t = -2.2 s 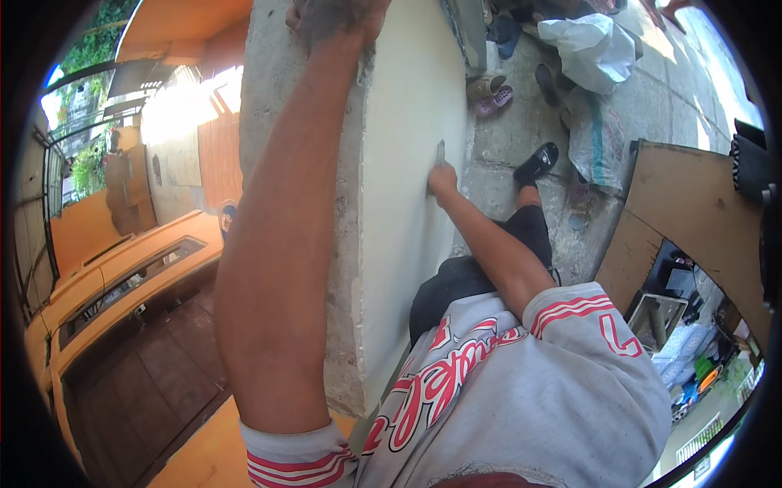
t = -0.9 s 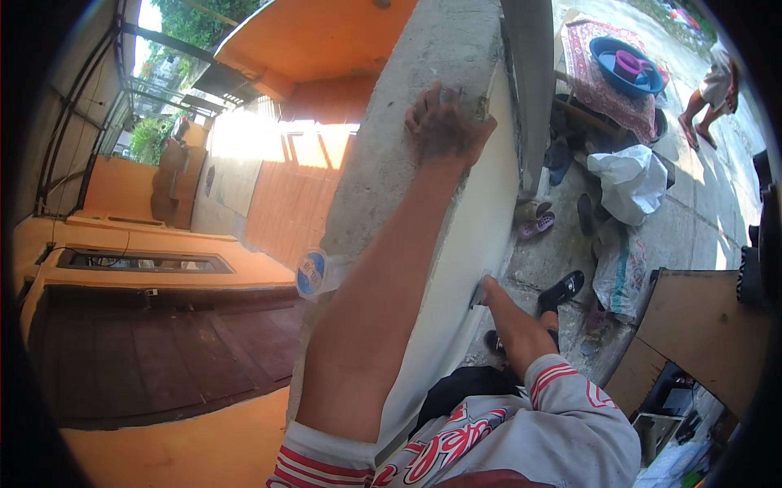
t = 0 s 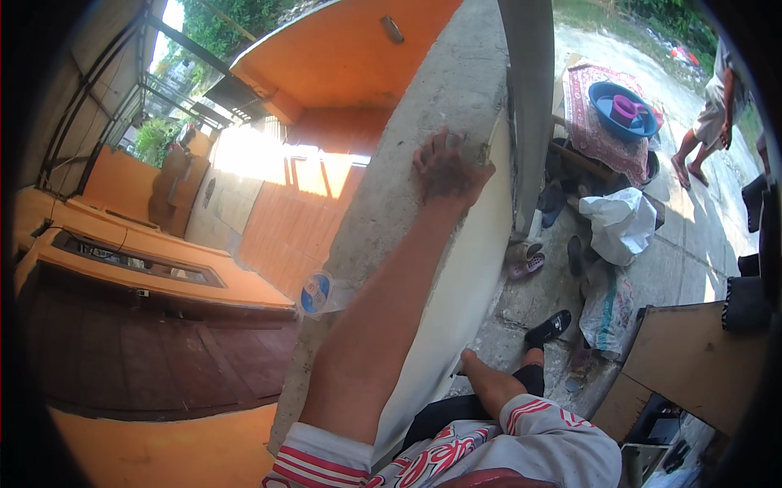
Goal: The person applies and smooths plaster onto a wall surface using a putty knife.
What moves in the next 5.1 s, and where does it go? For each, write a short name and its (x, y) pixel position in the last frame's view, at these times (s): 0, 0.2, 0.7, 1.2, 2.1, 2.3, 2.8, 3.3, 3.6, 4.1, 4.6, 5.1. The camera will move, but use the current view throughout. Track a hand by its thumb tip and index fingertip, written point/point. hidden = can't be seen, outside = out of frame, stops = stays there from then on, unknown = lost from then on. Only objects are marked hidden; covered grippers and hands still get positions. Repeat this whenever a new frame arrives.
flat gray metal putty knife: (461, 364) (465, 340) (464, 344) (462, 347) (455, 359) (465, 322) (501, 169) (449, 354) (500, 180) (469, 313) (493, 166) (434, 374)
left hand: (491, 167)/(458, 130) (490, 167)/(459, 129) (491, 171)/(462, 131) (491, 168)/(462, 129) (489, 168)/(460, 130) (488, 168)/(459, 130) (488, 168)/(456, 129) (485, 166)/(455, 130) (487, 166)/(455, 128) (487, 166)/(456, 127) (486, 161)/(457, 128) (468, 225)/(462, 175)
right hand: (458, 342)/(451, 344) (470, 311)/(462, 312) (504, 186)/(505, 182) (464, 325)/(456, 327) (457, 330)/(450, 336) (465, 303)/(457, 308) (496, 191)/(500, 177) (454, 332)/(446, 332) (494, 204)/(492, 195) (465, 316)/(462, 316) (489, 202)/(485, 195) (442, 351)/(438, 351)

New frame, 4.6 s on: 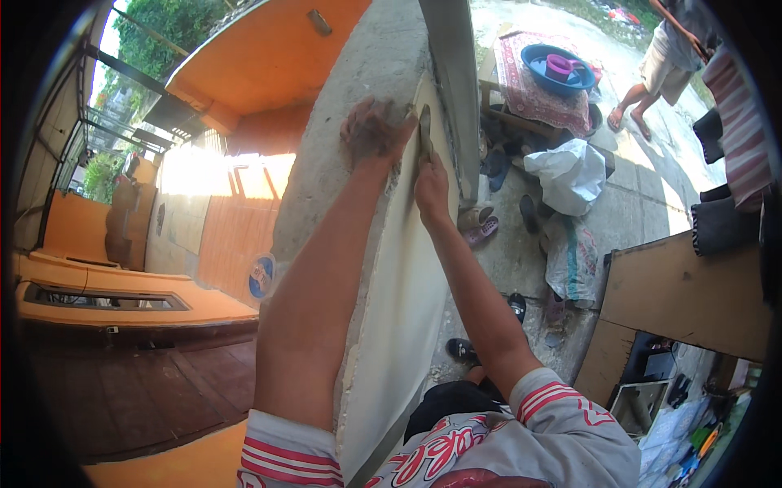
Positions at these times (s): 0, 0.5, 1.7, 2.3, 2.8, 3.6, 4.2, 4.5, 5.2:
flat gray metal putty knife: (425, 129) (409, 352) (424, 158) (421, 262) (418, 323) (415, 333) (410, 348) (411, 280) (415, 357)
left hand: (415, 122)/(383, 97) (405, 187)/(391, 138) (411, 172)/(396, 138) (401, 168)/(389, 136) (408, 166)/(397, 131) (409, 171)/(394, 136) (393, 251)/(384, 208) (390, 246)/(383, 204) (386, 245)/(384, 206)
right hand: (426, 164)/(422, 160) (411, 328)/(407, 329) (423, 203)/(419, 194) (423, 307)/(420, 307) (414, 324)/(418, 324) (410, 337)/(413, 335) (405, 359)/(407, 357) (406, 306)/(409, 293) (412, 343)/(409, 340)

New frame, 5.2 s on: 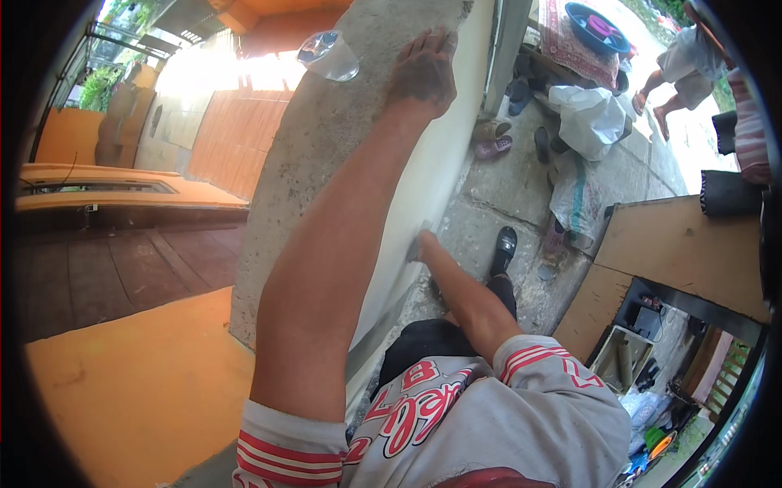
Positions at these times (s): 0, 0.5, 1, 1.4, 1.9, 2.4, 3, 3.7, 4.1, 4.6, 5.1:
flat gray metal putty knife: (415, 245) (436, 147) (450, 98) (424, 216) (438, 138) (458, 88) (430, 187) (405, 259) (425, 147) (414, 232) (403, 262)
left hand: (444, 67)/(450, 33) (447, 67)/(449, 32) (448, 65)/(445, 30) (447, 65)/(445, 29) (450, 61)/(448, 28) (451, 63)/(447, 28) (434, 96)/(438, 52) (405, 155)/(396, 102) (409, 149)/(401, 97) (409, 144)/(401, 96) unknown
right hand: (416, 228)/(411, 227) (427, 177)/(432, 162) (437, 131)/(438, 122) (419, 217)/(415, 215) (425, 171)/(431, 157) (444, 120)/(437, 117) (420, 195)/(416, 196) (399, 262)/(400, 264) (412, 178)/(416, 166) (407, 236)/(401, 233) (393, 268)/(393, 264)

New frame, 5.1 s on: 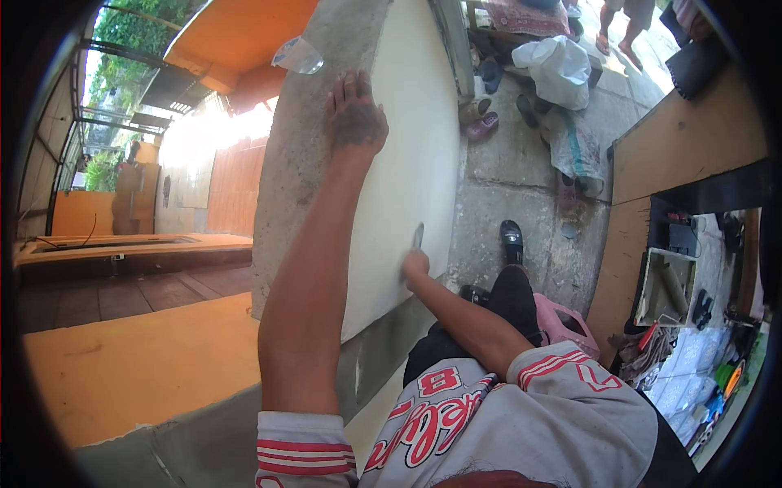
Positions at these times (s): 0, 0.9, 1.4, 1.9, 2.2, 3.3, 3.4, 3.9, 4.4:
flat gray metal putty knife: (418, 238) (413, 242) (400, 170) (417, 229) (408, 218) (410, 248) (402, 228) (401, 223) (408, 246)
right hand: (410, 245)/(410, 243) (406, 241)/(408, 246) (396, 189)/(401, 176) (409, 237)/(412, 238) (402, 235)/(405, 230) (401, 251)/(403, 251) (395, 245)/(399, 236) (398, 247)/(401, 224) (402, 254)/(406, 247)

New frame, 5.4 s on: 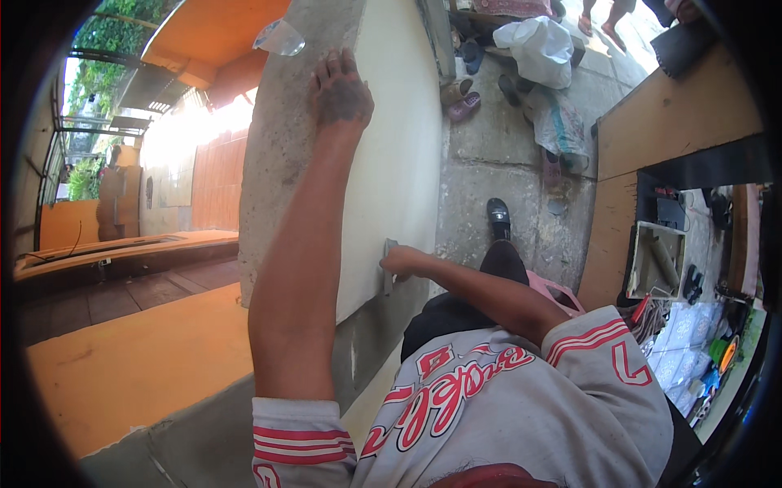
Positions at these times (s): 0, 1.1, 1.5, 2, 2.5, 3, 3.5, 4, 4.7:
flat gray metal putty knife: (389, 264) (407, 223) (393, 136) (392, 166) (403, 230) (390, 237) (419, 184) (438, 171) (451, 125)
left hand: (362, 82)/(343, 50) (361, 79)/(342, 51) (364, 77)/(345, 47) (364, 76)/(347, 49) (363, 76)/(346, 49) (364, 78)/(345, 50) (366, 94)/(346, 49) (365, 91)/(345, 48) (372, 51)/(356, 17)
right hand: (381, 261)/(390, 265) (394, 224)/(388, 227) (389, 144)/(386, 147) (391, 182)/(386, 185) (395, 237)/(392, 243) (393, 221)/(387, 230) (432, 175)/(424, 178) (453, 164)/(443, 163) (467, 119)/(457, 122)

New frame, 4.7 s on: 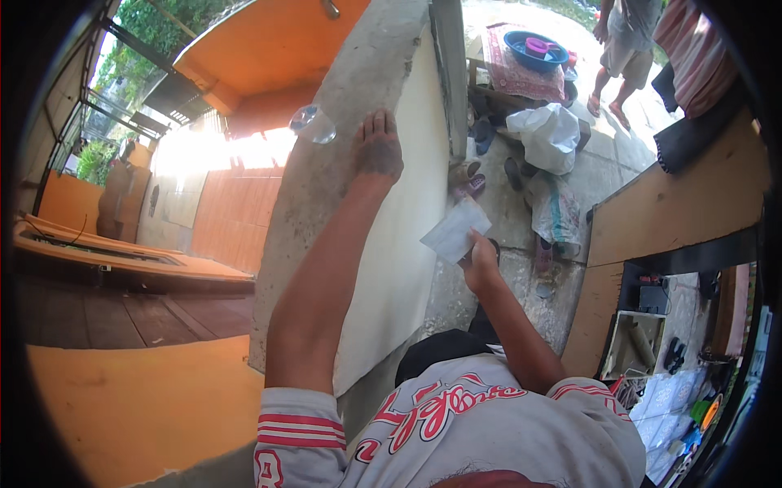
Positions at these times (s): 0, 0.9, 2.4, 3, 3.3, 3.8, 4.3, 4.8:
flat gray metal putty knife: (456, 229) (429, 61) (428, 28) (439, 90) (434, 149) (434, 108) (423, 46) (432, 115)
left hand: (396, 149)/(386, 111) (426, 46)/(394, 30) (417, 36)/(393, 29) unknown
right hand: (471, 227)/(462, 227) (429, 85)/(430, 65) (425, 38)/(426, 32) (436, 88)/(437, 91) (432, 143)/(432, 155) (433, 105)/(430, 115) (418, 67)/(423, 53) (429, 122)/(430, 115)

